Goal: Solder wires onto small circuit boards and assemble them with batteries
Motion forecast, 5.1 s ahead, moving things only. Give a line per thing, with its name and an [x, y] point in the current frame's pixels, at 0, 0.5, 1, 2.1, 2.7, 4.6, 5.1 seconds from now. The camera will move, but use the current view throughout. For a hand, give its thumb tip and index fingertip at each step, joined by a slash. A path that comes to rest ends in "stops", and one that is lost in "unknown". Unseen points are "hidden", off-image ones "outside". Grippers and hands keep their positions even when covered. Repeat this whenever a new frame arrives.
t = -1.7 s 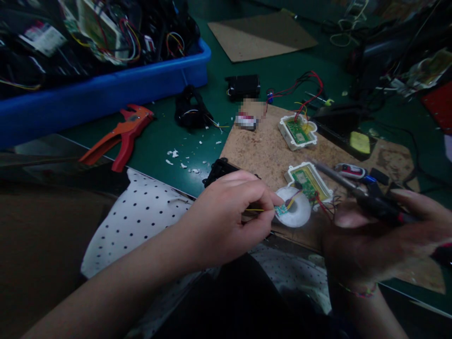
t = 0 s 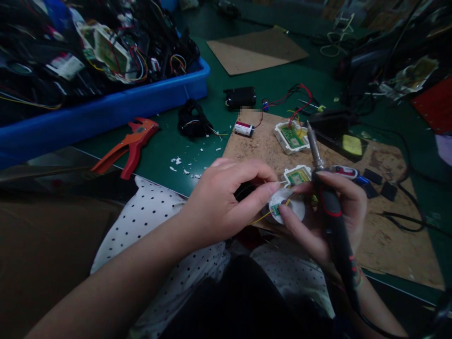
black and red soldering iron: [331, 207] [331, 207] [331, 206] [371, 206] [339, 204] hidden hidden
left hand: [274, 186]/[276, 189] [266, 207]/[267, 213] [265, 208]/[265, 216] [269, 210]/[269, 213] [271, 213]/[270, 218] stops
right hand: [283, 215]/[321, 175] [283, 214]/[320, 176] [284, 214]/[321, 175] [339, 202]/[375, 170] [289, 212]/[333, 173] unknown

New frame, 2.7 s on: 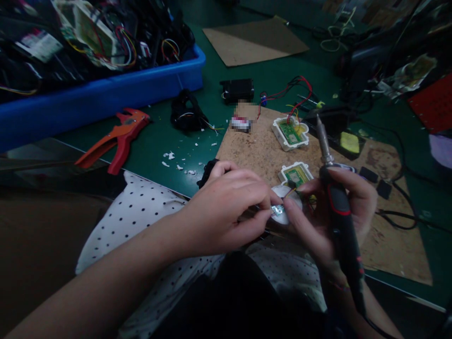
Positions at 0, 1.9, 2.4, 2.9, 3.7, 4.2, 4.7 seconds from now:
black and red soldering iron: [338, 202] hidden hidden outside outside stops
left hand: [267, 211]/[266, 217] [265, 211]/[266, 217] [265, 212]/[266, 217] [266, 212]/[266, 217] [268, 215]/[271, 217] [246, 210]/[245, 211] unknown

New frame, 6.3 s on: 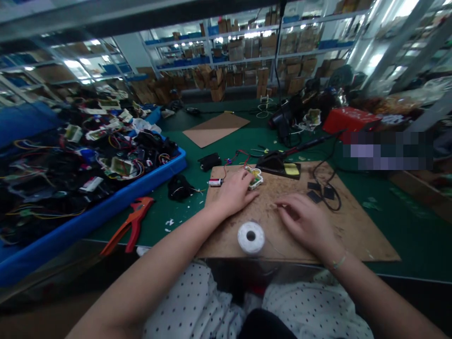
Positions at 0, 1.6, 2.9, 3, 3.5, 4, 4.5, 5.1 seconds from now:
lobed white casing with wired circuit board: [254, 178] [217, 231] [220, 230] [220, 230] [226, 229] [221, 236] stops
tiny green circuit board: hidden [340, 211] [243, 238] stops
left hand: [258, 192]/[257, 183] [213, 254]/[214, 246] [213, 254]/[216, 252] [214, 253]/[216, 251] [226, 228]/[224, 224] [226, 241]/[224, 238] [227, 236]/[226, 229] [228, 236]/[228, 227]
right hand: [281, 210]/[275, 207] [344, 209]/[344, 212] [246, 236]/[251, 233] [247, 236]/[252, 231] [257, 234]/[261, 226] [267, 227]/[271, 223] [267, 230]/[271, 225] [267, 230]/[270, 227]

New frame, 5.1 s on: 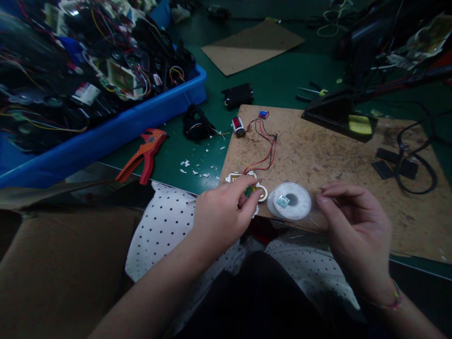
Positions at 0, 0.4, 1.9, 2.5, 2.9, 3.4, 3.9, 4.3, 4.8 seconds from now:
red and white battery: [238, 127] [232, 128] [224, 135] stops
left hand: [258, 193]/[258, 183] [266, 192]/[230, 145] [250, 194]/[256, 183] [251, 187]/[251, 181] [253, 183]/[251, 180] [250, 177]/[247, 171] [248, 176]/[248, 174] [239, 183]/[239, 176] [247, 187]/[248, 182]
right hand: [317, 198]/[324, 196] [315, 199]/[321, 199] [302, 158]/[302, 157] [311, 158]/[310, 157] [312, 158]/[310, 158] [312, 156]/[311, 156] [256, 173]/[250, 170] [265, 172]/[262, 173] [263, 171]/[263, 169]

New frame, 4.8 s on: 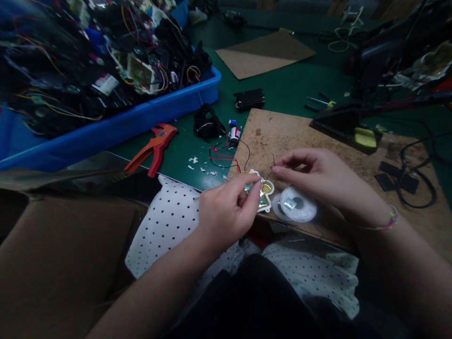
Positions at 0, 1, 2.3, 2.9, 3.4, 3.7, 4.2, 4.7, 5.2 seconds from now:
black and red soldering iron: [410, 103] [410, 103] [410, 103] [410, 103] [410, 103] [410, 103] outside outside outside
lobed white casing with wired circuit board: [257, 193] [257, 193] [249, 183] stops
left hand: [258, 188]/[258, 182] [260, 188]/[263, 178] [278, 206]/[281, 208] [279, 211]/[282, 214] [279, 211]/[280, 215] [280, 207]/[281, 213] stops
right hand: [274, 173]/[272, 172] [277, 178]/[278, 175] [290, 208]/[288, 197] [299, 207]/[299, 188] [364, 156]/[376, 141] unknown

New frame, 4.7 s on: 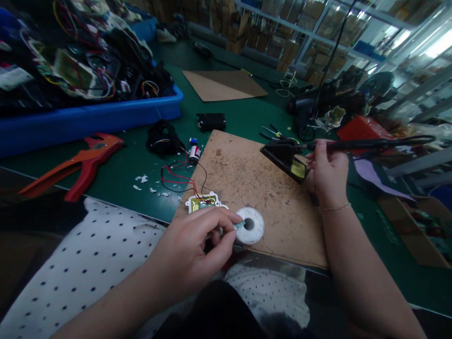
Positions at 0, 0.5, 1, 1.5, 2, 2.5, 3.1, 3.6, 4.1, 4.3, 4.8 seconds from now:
black and red soldering iron: [343, 145] [369, 177] [293, 221] [276, 223] [275, 221] [274, 221] [273, 222] [272, 221] [276, 217] [267, 210] [269, 206]
left hand: [227, 232]/[229, 241] [228, 231]/[228, 241] [228, 233]/[228, 241] [229, 232]/[230, 237] [228, 232]/[230, 236] [229, 231]/[230, 236] [229, 231]/[230, 236] [228, 233]/[230, 237] [228, 232]/[231, 236] [230, 232]/[229, 236] [219, 218]/[222, 212]
right hand: [319, 139]/[313, 143] [382, 163]/[363, 174] [337, 205]/[321, 217] [302, 206]/[299, 220] [296, 206]/[296, 222] [297, 205]/[296, 219] [294, 205]/[295, 220] [303, 205]/[300, 218] [286, 208]/[296, 195] [246, 226]/[273, 184] [243, 226]/[269, 181]

